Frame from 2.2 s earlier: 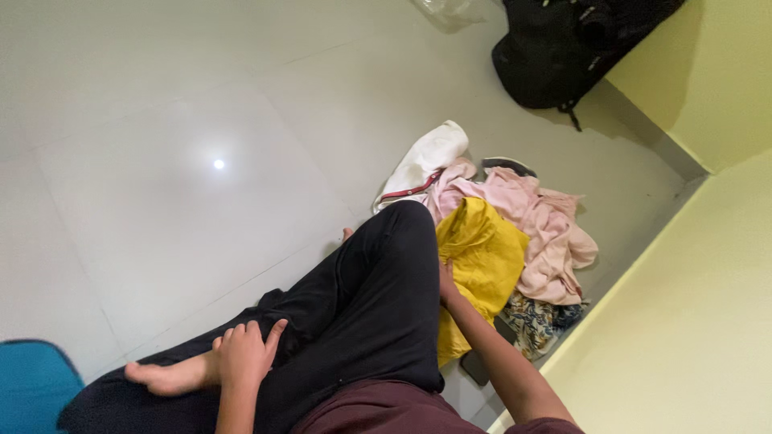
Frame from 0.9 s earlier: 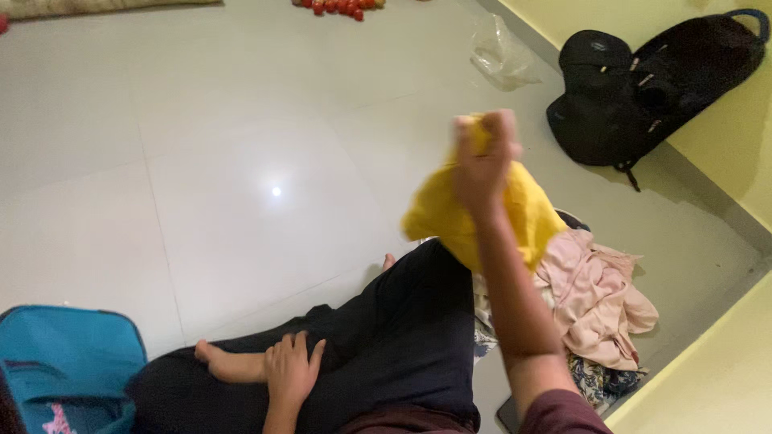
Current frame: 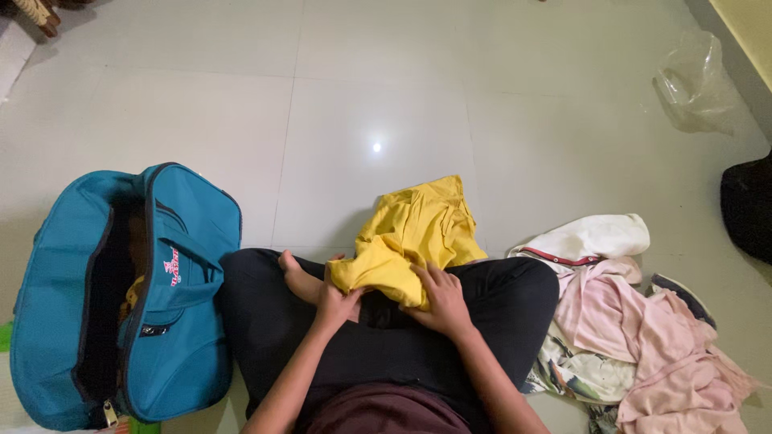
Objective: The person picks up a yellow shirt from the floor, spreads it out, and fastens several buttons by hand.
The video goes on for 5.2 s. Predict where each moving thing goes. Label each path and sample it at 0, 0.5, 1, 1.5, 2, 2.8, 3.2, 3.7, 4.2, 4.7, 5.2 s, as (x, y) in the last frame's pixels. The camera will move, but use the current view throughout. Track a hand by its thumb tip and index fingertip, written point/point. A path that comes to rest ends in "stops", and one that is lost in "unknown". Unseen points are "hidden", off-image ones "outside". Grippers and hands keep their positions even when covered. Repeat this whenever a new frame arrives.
yellow button-up shirt: (410, 239) (406, 234) (416, 234) (414, 234) (417, 228) (397, 174) (389, 193) (416, 196) (410, 215) (402, 238) (413, 191)
left hand: (363, 283)/(344, 255) (361, 271)/(347, 248) (381, 278)/(364, 222) (397, 269)/(381, 217) (383, 249)/(351, 201) (341, 150)/(325, 132) (372, 165)/(350, 146) (404, 197)/(356, 164) (375, 157)/(377, 133) (390, 205)/(427, 178) (265, 116)/(266, 105)
right hand: (403, 307)/(413, 264) (442, 267)/(437, 236) (439, 267)/(440, 247) (434, 267)/(437, 250) (432, 272)/(430, 251) (488, 155)/(490, 139) (421, 216)/(426, 199) (472, 174)/(461, 152) (480, 196)/(487, 136) (470, 186)/(466, 176) (621, 121)/(625, 102)

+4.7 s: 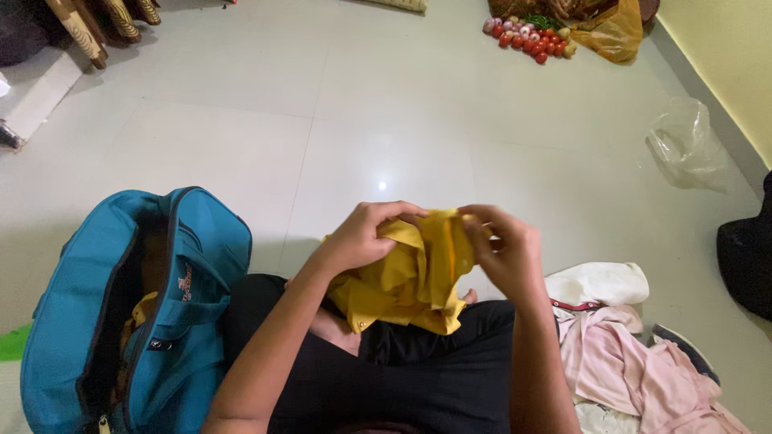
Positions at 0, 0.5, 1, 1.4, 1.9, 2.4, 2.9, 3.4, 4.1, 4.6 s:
yellow button-up shirt: (404, 268) (416, 223) (408, 165) (393, 164) (464, 155) (461, 174) (429, 177) (394, 232) (471, 144) (466, 129)
left hand: (394, 237)/(429, 213) (288, 152)/(289, 143) outside unknown
right hand: (469, 222)/(465, 212) (603, 169)/(606, 153) (613, 100)/(610, 89) (476, 138)/(566, 90) outside (460, 9)/outside (494, 66)/(525, 32) (415, 163)/(421, 139) outside unknown

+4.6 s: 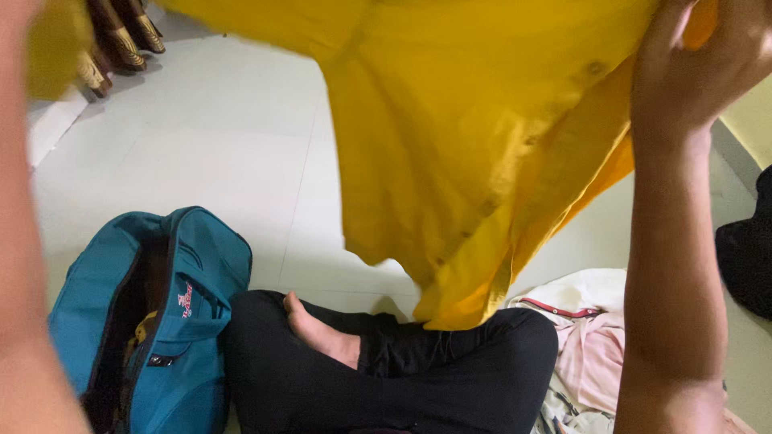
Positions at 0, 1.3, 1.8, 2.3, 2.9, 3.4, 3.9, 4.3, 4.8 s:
yellow button-up shirt: (464, 127) (404, 159) (408, 172) (395, 195) stops
left hand: (145, 32)/(148, 29) (382, 197)/(374, 176) (373, 266)/(368, 232) (374, 291)/(360, 276) (395, 308)/(391, 279) (402, 286)/(395, 270) (409, 288)/(410, 263) (405, 286)/(402, 272) (409, 274)/(398, 268)

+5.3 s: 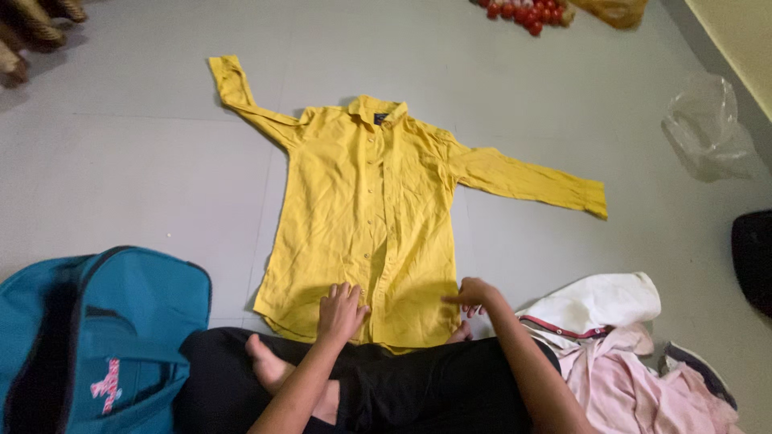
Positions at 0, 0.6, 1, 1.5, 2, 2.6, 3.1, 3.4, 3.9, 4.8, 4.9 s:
yellow button-up shirt: (368, 223) (366, 224) (365, 230) (364, 222) (363, 214) (367, 210) stops
left hand: (371, 307)/(360, 287) (363, 328)/(343, 287) (367, 313)/(359, 311) (387, 328)/(378, 311) (385, 334)/(380, 320) (372, 290)/(365, 280) (361, 288)/(356, 285) (361, 286)/(357, 284) (363, 284)/(362, 281) (367, 277)/(367, 276) (368, 277)/(368, 274)
right hand: (448, 292)/(464, 299) (461, 304)/(469, 290) (398, 308)/(407, 294) (388, 320)/(388, 312) (373, 303)/(392, 295) (382, 290)/(388, 289) (386, 286)/(392, 285) (384, 286)/(389, 286) (383, 278)/(387, 271) (379, 275)/(384, 273) (378, 277)/(382, 275)

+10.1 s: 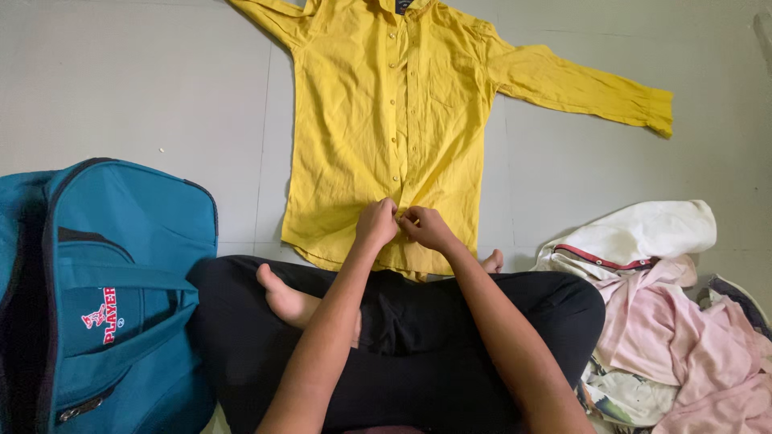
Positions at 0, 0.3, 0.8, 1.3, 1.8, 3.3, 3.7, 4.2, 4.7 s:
yellow button-up shirt: (390, 130) (390, 133) (390, 132) (391, 132) (387, 138) (391, 151) stops
left hand: (391, 215)/(392, 210) (390, 215)/(392, 210) (392, 218)/(391, 211) (392, 233)/(392, 223) (386, 234)/(389, 225) (386, 196)/(386, 192) (395, 192)/(393, 189) stops
right hand: (400, 221)/(403, 224) (402, 222)/(404, 223) (402, 223)/(405, 224) (404, 201)/(409, 195) (394, 209)/(409, 194) (403, 197)/(408, 194) stops

